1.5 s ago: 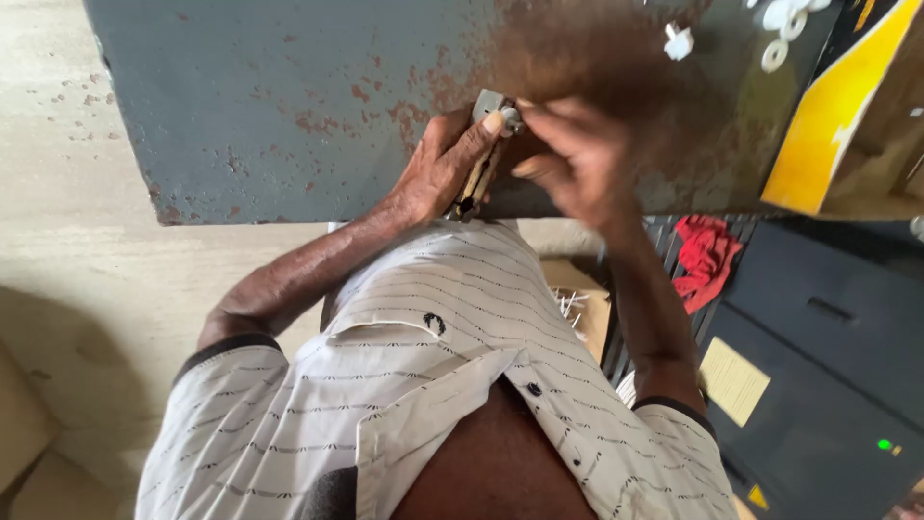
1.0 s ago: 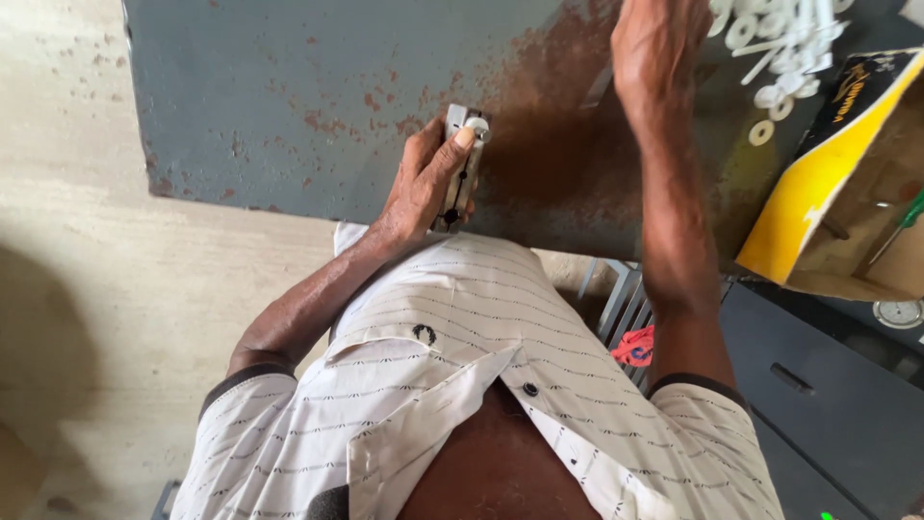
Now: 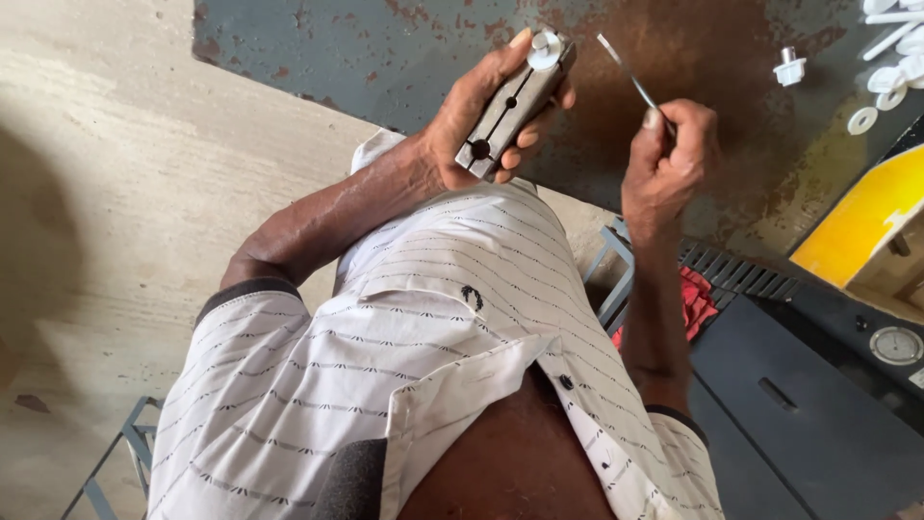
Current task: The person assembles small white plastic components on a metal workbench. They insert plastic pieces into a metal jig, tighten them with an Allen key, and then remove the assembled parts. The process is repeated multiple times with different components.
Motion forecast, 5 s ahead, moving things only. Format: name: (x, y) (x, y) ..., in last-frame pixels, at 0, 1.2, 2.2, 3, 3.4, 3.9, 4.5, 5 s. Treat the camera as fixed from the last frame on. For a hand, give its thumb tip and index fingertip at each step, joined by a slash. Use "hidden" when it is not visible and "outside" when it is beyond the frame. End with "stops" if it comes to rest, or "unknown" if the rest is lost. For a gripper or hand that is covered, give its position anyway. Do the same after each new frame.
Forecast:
metal jig block: (514, 104) (518, 113) (560, 135) (664, 75) outside (642, 3) (672, 101) (671, 91)
L-shaped Allen key: (641, 91) (604, 104) (595, 144) (579, 99) (570, 73) (575, 97) (740, 105) (757, 102)
white plastic cap with metal insert: (544, 49) (552, 65) (567, 163) (673, 108) (664, 4) (658, 37) (682, 134) (670, 132)
left hand: (520, 38)/(563, 108) (526, 44)/(566, 122) (557, 176)/(550, 100) (679, 122)/(666, 45) (674, 5)/outside (674, 31)/(654, 0) (687, 122)/(678, 85) (683, 124)/(669, 82)
right hand: (646, 114)/(654, 112) (650, 128)/(636, 127) (639, 114)/(631, 135) (637, 92)/(626, 105) (553, 142)/(563, 143) (570, 161)/(565, 156) (737, 136)/(728, 119) (755, 129)/(747, 127)

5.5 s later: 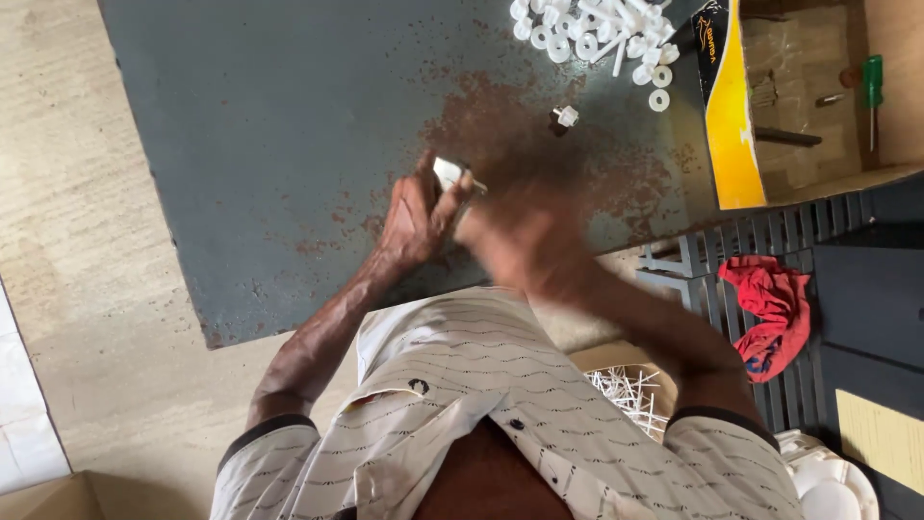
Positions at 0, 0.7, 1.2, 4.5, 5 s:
metal jig block: (450, 178) (442, 184) (432, 185) (435, 208) (423, 238)
L-shaped Allen key: (503, 152) (503, 160) (485, 159) (428, 176) (428, 176)
white plastic cap with metal insert: (566, 116) hidden hidden (531, 119) (529, 147)
left hand: (462, 186)/(436, 162) (453, 189)/(426, 170) (448, 190)/(415, 159) (424, 187)/(422, 185) (402, 209)/(413, 212)
right hand: (492, 239)/(484, 232) (512, 157)/(514, 169) (505, 174)/(505, 180) (532, 134)/(528, 128) (523, 151)/(531, 140)

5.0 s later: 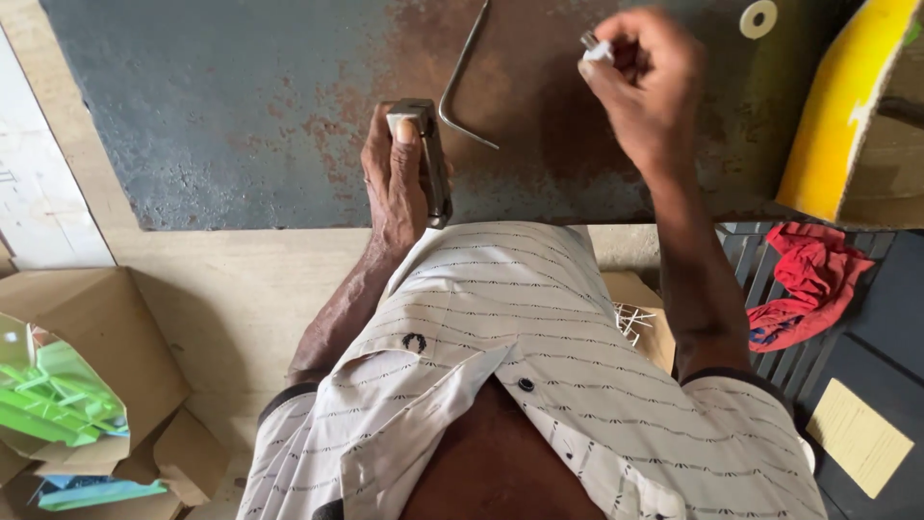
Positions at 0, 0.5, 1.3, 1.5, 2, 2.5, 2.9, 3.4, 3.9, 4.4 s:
metal jig block: (427, 159) (450, 163) (404, 147) (401, 148) (409, 146) (429, 151) (434, 152) (429, 146) (423, 127) (452, 120)
L-shaped Allen key: (458, 72) (458, 72) (472, 75) (487, 64) (516, 69) (537, 106) (483, 119) (468, 112) (485, 132) (511, 110)
white plastic cap with metal insert: (596, 51) (474, 127) (392, 95) (391, 96) (403, 92) (424, 100) (425, 101) (416, 92) (426, 89) (479, 148)
left hand: (403, 120)/(423, 119) (422, 119)/(456, 120) (364, 103)/(401, 109) (358, 96)/(420, 116) (375, 87)/(435, 118) (399, 91)/(453, 124) (402, 94)/(449, 127) (389, 95)/(442, 118) (402, 99)/(421, 95) (448, 141)/(450, 94)
right hand: (584, 59)/(600, 45) (472, 143)/(482, 111) (474, 115)/(486, 83) (473, 127)/(478, 124) (492, 133)/(501, 130) (529, 135)/(521, 132) (467, 155)/(467, 140) (451, 157)/(453, 140) (467, 194)/(477, 190) (486, 187)/(488, 178)

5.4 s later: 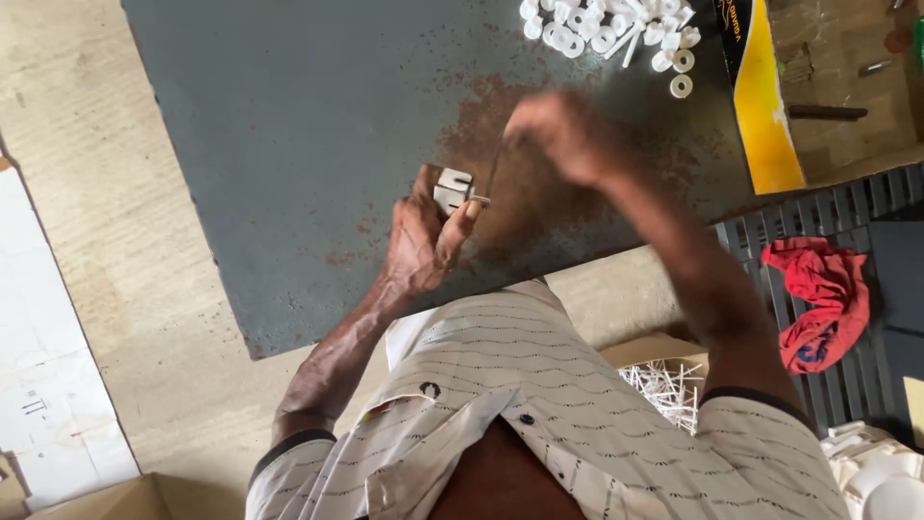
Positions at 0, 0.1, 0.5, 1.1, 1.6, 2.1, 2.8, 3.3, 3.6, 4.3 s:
metal jig block: (453, 191) (457, 184) (465, 195) (410, 165) (457, 203) (436, 191) (437, 202) (443, 198) (424, 194) (414, 198)
L-shaped Allen key: (495, 166) (493, 147) (505, 152) (426, 221) (475, 168) (456, 182) (466, 168) (484, 180) (436, 222) (417, 236)
white plastic cap with metal insert: (478, 199) (480, 194) (490, 202) (436, 168) (484, 211) (464, 199) (468, 211) (473, 202) (455, 195) (444, 198)
left hand: (467, 201)/(450, 185) (470, 191)/(454, 180) (474, 196)/(460, 181) (436, 169)/(418, 156) (456, 203)/(438, 187) (452, 194)/(431, 184) (440, 209)/(418, 190) (448, 199)/(429, 188) (438, 194)/(414, 184) (427, 214)/(430, 192)
right hand: (504, 149)/(498, 155) (511, 143)/(506, 153) (522, 154)/(510, 156) (474, 220)/(477, 222) (492, 162)/(497, 164) (486, 211)/(493, 212) (518, 191)/(514, 186) (538, 190)/(536, 188) (489, 249)/(486, 248) (477, 267)/(472, 265)

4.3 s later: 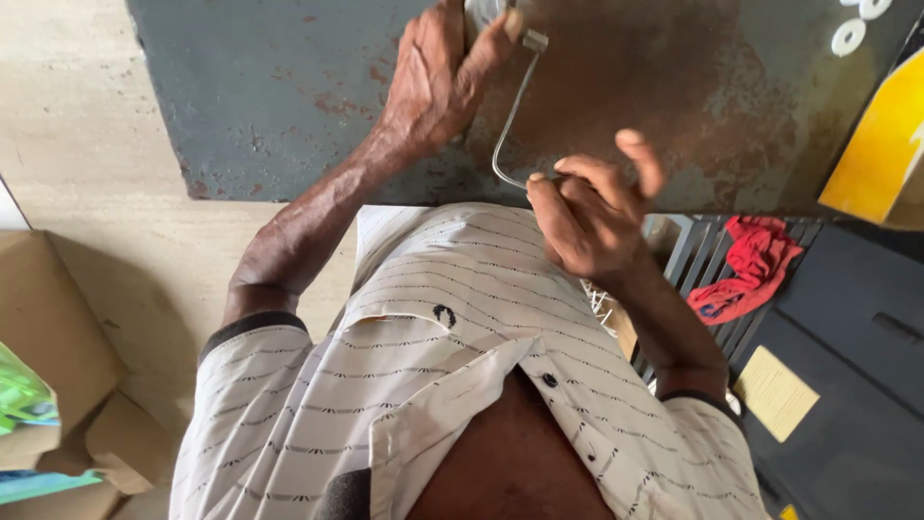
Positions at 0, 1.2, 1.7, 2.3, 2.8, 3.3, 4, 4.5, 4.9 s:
metal jig block: (487, 17) (438, 82) (467, 75) (396, 62) (314, 85) (331, 78) (352, 70) (379, 67) (379, 67)
L-shaped Allen key: (510, 121) (402, 7) stops
white plastic cap with metal insert: (530, 38) outside hidden hidden hidden hidden hidden hidden hidden
left hand: (496, 52)/(514, 17) (506, 35)/(489, 48) (513, 36)/(509, 32) (416, 30)/(416, 18) (323, 15)/(299, 46) outside/(323, 49) outside/(335, 40) outside/(343, 17) outside
right hand: (544, 171)/(539, 166) outside (626, 48)/outside outside outside (774, 24)/outside unknown

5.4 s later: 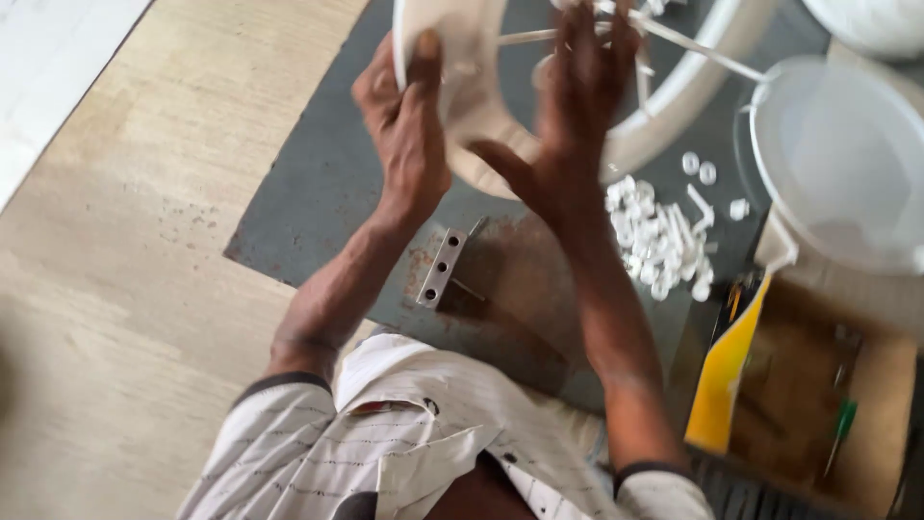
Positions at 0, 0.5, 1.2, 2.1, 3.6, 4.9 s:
large translucent plastic ring: (556, 87) (349, 179) hidden hidden hidden hidden
white plastic sprues with molded parts: (642, 36) (601, 227) (557, 299) hidden (473, 209) (474, 297)
left hand: (427, 52)/(448, 53) (129, 69)/(141, 71) (418, 64)/(402, 53) unknown
right hand: (457, 144)/(554, 14) (689, 260)/(734, 264) (675, 352)/(676, 340) (577, 320)/(597, 307) (567, 329)/(567, 319) (477, 339)/(482, 332)

